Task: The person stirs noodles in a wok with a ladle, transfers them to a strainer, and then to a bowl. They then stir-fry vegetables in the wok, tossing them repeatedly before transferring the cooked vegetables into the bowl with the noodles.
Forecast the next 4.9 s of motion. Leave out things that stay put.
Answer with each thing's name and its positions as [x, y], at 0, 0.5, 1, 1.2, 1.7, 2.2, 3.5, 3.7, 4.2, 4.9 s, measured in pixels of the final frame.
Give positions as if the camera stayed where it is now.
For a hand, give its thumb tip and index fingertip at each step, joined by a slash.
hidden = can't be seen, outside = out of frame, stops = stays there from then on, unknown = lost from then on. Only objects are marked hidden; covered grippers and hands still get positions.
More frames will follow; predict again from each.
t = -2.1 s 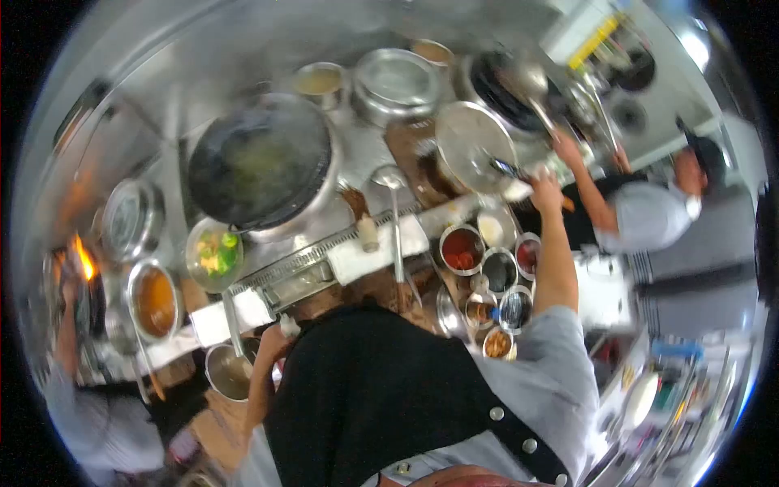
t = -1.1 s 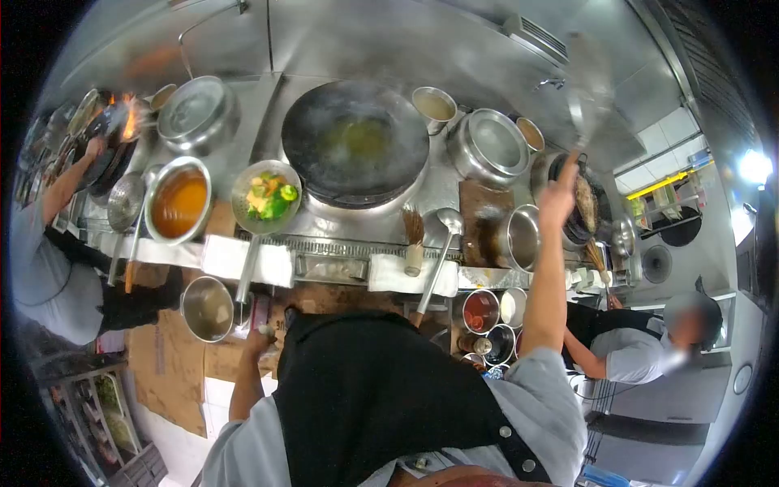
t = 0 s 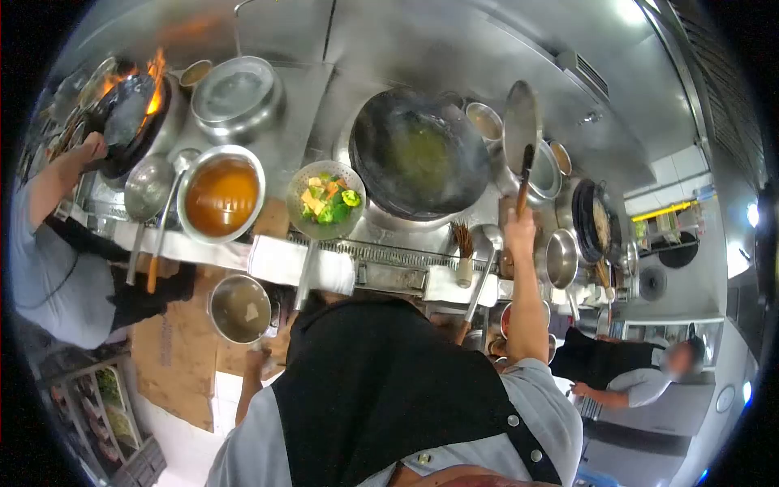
mesh strainer with wooden handle: [522, 134] [452, 148] [418, 137] [421, 136] [470, 151] [413, 146] [581, 176] [542, 207] [568, 263] hidden
white cloth: hidden [262, 347] [259, 333] [257, 328] [254, 313] [256, 347] [298, 371] [305, 375] [316, 412] [297, 444]
left hand: [270, 353]/[266, 352] [265, 340]/[260, 336] [257, 350]/[252, 350] [256, 332]/[252, 332] [264, 315]/[256, 314] [258, 337]/[252, 336] [305, 391]/[301, 390] [317, 377]/[312, 376] [319, 405]/[309, 405] [305, 446]/[294, 446]
right hand: [512, 210]/[520, 210] [465, 219]/[467, 220] [429, 209]/[433, 213] [439, 207]/[434, 211] [486, 231]/[487, 234] [431, 225]/[432, 229] [565, 267]/[575, 249] [569, 275]/[574, 257] [556, 320]/[547, 323] [370, 400]/[365, 386]

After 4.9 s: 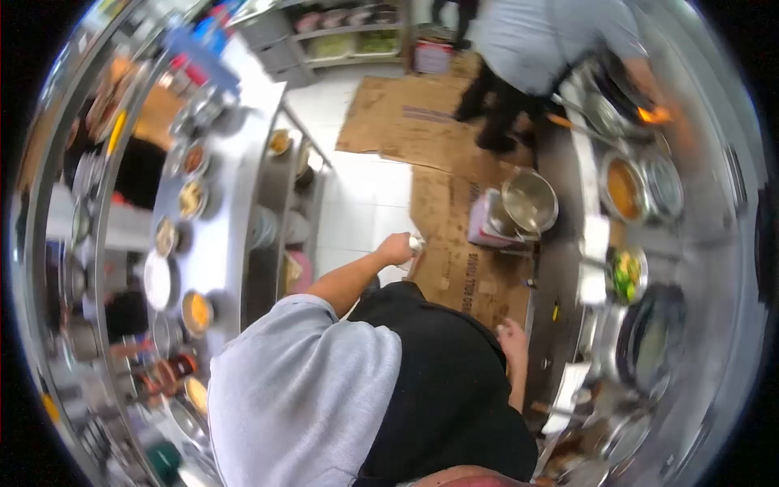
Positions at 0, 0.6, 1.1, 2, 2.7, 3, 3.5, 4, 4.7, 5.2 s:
long steel ladle: [565, 413] [565, 413] [565, 413] [565, 413] [565, 413] [565, 413] [565, 413] [563, 415] [617, 385] [637, 356]
shallow steel bowl: [197, 313] [197, 313] [217, 248] [678, 406] [360, 237] [217, 251] [203, 241] hidden hidden hidden
white cloth: [415, 243] [231, 297] [196, 270] [363, 273] [318, 235] [223, 290] [258, 261] [390, 247] [479, 243] [486, 222]
orange noodles: [200, 312] [200, 312] [222, 241] [672, 401] [653, 336] [653, 336] [653, 336] [653, 336] [653, 336] [660, 331]
left hand: [415, 252]/[408, 239] [227, 289]/[228, 292] [210, 270]/[201, 265] [371, 282]/[364, 276] [333, 243]/[332, 236] [218, 273]/[222, 268] [255, 247]/[261, 248] [397, 254]/[389, 249] [483, 252]/[477, 242] [498, 228]/[494, 221]
right hand: [500, 326]/[507, 320] [457, 281]/[459, 287] [386, 228]/[390, 219] [662, 429]/[676, 439] [381, 247]/[381, 227] [323, 247]/[328, 236] [477, 312]/[480, 313] [556, 415]/[549, 407] [603, 409]/[619, 406] [642, 348]/[641, 351]

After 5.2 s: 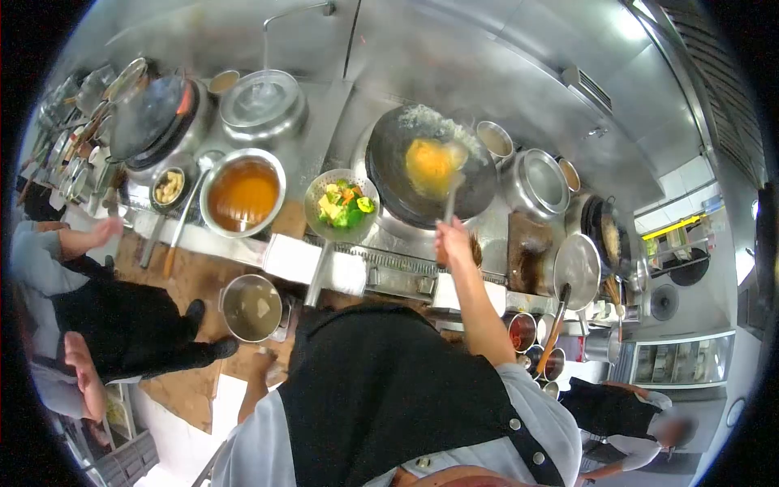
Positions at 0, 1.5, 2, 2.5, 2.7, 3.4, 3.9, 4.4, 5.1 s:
long steel ladle: [450, 201] [449, 184] [458, 208] [444, 201] [461, 191] [501, 213] [514, 221] [385, 308] outside
perforated steel skimmer: [341, 208] [341, 208] [341, 208] [341, 208] [341, 208] [345, 211] [349, 234] [308, 351] outside
white cloth: [273, 368] [263, 339] [267, 332] [276, 328] [292, 295] [337, 283] [365, 332] [352, 444] outside
orange noodles: [431, 163] [423, 148] [432, 159] [433, 161] [433, 163] [446, 177] stops
broccoli and mixed vegetables: [344, 206] [344, 206] [344, 206] [344, 206] [344, 206] [347, 210] [350, 231] [308, 340] outside
left hand: [278, 356]/[272, 355] [275, 340]/[268, 338] [278, 335]/[272, 336] [278, 311]/[284, 314] [290, 282]/[302, 283] [349, 284]/[344, 276] [378, 334]/[369, 325] [361, 456]/[347, 447] outside
right hand: [441, 221]/[446, 215] [442, 227]/[456, 207] [445, 250]/[456, 230] [447, 243]/[452, 223] [450, 234]/[459, 218] [494, 275]/[507, 254] [511, 259]/[505, 247] [430, 368]/[412, 350] outside

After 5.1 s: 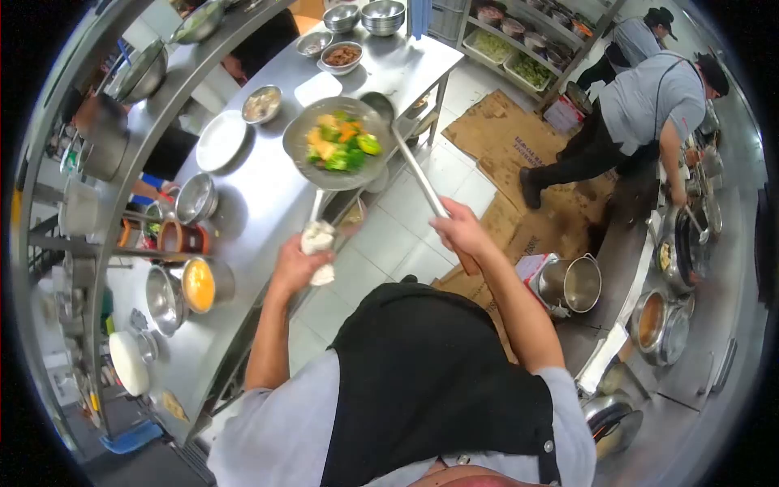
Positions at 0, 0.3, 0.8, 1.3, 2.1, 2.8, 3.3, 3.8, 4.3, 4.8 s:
long steel ladle: [416, 170] [349, 143] [339, 136] [545, 236] [581, 463] [612, 441] [601, 445] [591, 449] [594, 452] [589, 458]
perforated steel skimmer: [337, 145] [287, 112] [257, 108] [487, 166] [611, 369] stops
white cloth: [319, 247] [275, 198] [264, 193] [431, 239] [593, 366] [599, 355] [607, 356] [578, 345] [564, 339] [550, 333]
orange noodles: [608, 441] [608, 441] [608, 441] [608, 441] [608, 442] [621, 428] [616, 433] [610, 436] [603, 436] [603, 432]
broccoli and mixed vegetables: [341, 142] [289, 113] [312, 138] [312, 138] hidden hidden hidden hidden hidden hidden
left hand: [333, 254]/[326, 242] [281, 209]/[268, 198] [275, 202]/[260, 192] [434, 250]/[430, 240] [587, 373]/[588, 368] [598, 358]/[600, 351] [602, 361]/[610, 355] [573, 350]/[578, 343] [507, 312]/[506, 308] [546, 340]/[545, 333]
right hand: [433, 223]/[427, 203] [358, 180]/[355, 175] [369, 184]/[364, 160] [535, 300]/[546, 288] [557, 474]/[566, 474] [602, 444]/[604, 441] [585, 443]/[589, 450] [575, 450]/[575, 455] [578, 456]/[580, 457] [579, 456]/[580, 459]

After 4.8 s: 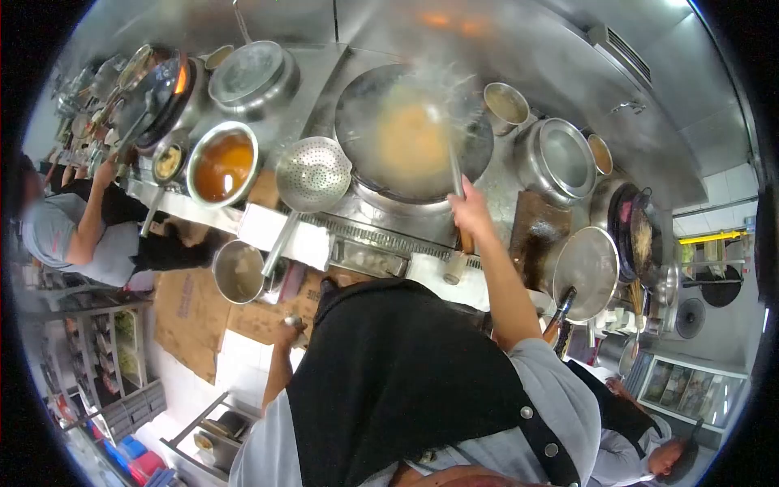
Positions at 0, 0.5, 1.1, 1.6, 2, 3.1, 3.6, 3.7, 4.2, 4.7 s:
long steel ladle: [454, 168] [477, 159] [463, 173] [434, 176] [442, 232] [440, 201] [426, 230] stops
white cloth: [293, 323] [293, 351] [273, 319] [264, 317] [262, 316] [256, 313] [268, 319] [268, 312] [264, 303] [268, 316]
orange noodles: [410, 130] [409, 133] [403, 132] [392, 131] [412, 126] [348, 145] [280, 157] stops
left hand: [302, 326]/[297, 326] [302, 351]/[298, 352] [284, 323]/[276, 321] [270, 321]/[265, 319] [282, 318]/[278, 319] [265, 317]/[261, 312] [277, 326]/[271, 318] [277, 316]/[271, 310] [272, 307]/[268, 304] [275, 314]/[271, 313]
right hand: [448, 204]/[458, 181] [467, 194]/[482, 172] [442, 207]/[451, 191] [426, 222]/[432, 209] [432, 291]/[451, 269] [415, 255]/[438, 235] [406, 296]/[426, 272] stops

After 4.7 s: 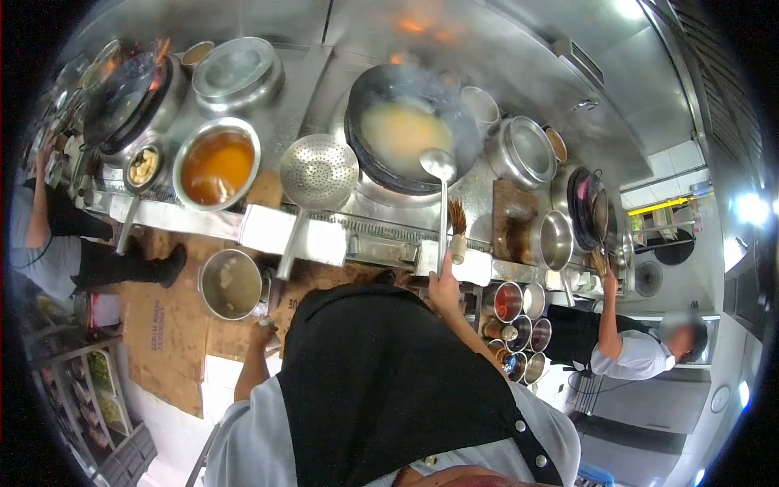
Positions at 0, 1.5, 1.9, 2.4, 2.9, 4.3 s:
long steel ladle: [443, 213] [462, 158] [437, 168] [439, 156] [436, 174] [481, 156]
perforated steel skimmer: [319, 175] [319, 175] [319, 175] [319, 175] [319, 174] [343, 170]
white cloth: [269, 329] [265, 331] [263, 334] [260, 337] [304, 242] [370, 208]
orange noodles: [404, 130] [409, 130] [415, 131] [402, 112] [418, 120] [498, 132]
left hand: [277, 325]/[270, 324] [277, 335]/[267, 335] [277, 319]/[269, 314] [269, 335]/[264, 334] [311, 233]/[313, 231] [364, 184]/[370, 194]
right hand: [433, 275]/[450, 251] [457, 200]/[455, 188] [437, 208]/[449, 187] [426, 191]/[435, 174] [427, 199]/[432, 187] [487, 193]/[486, 171]

